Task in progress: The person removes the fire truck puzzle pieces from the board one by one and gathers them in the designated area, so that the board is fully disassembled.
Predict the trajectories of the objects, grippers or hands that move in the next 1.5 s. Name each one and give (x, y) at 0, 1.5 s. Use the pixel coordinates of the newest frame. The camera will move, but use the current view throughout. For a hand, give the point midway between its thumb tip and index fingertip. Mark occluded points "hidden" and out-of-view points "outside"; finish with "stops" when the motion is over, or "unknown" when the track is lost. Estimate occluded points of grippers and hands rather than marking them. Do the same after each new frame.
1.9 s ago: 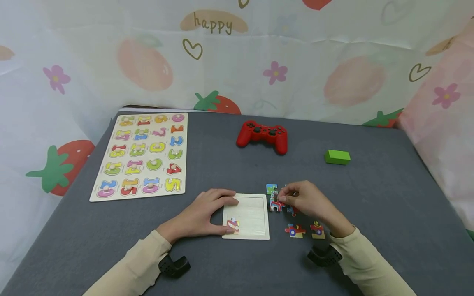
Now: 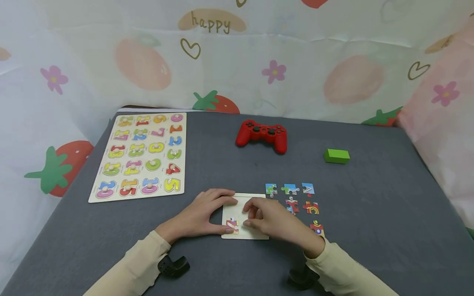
red and cream corner puzzle piece: (232, 226) (263, 208)
right hand: (242, 213) (263, 201)

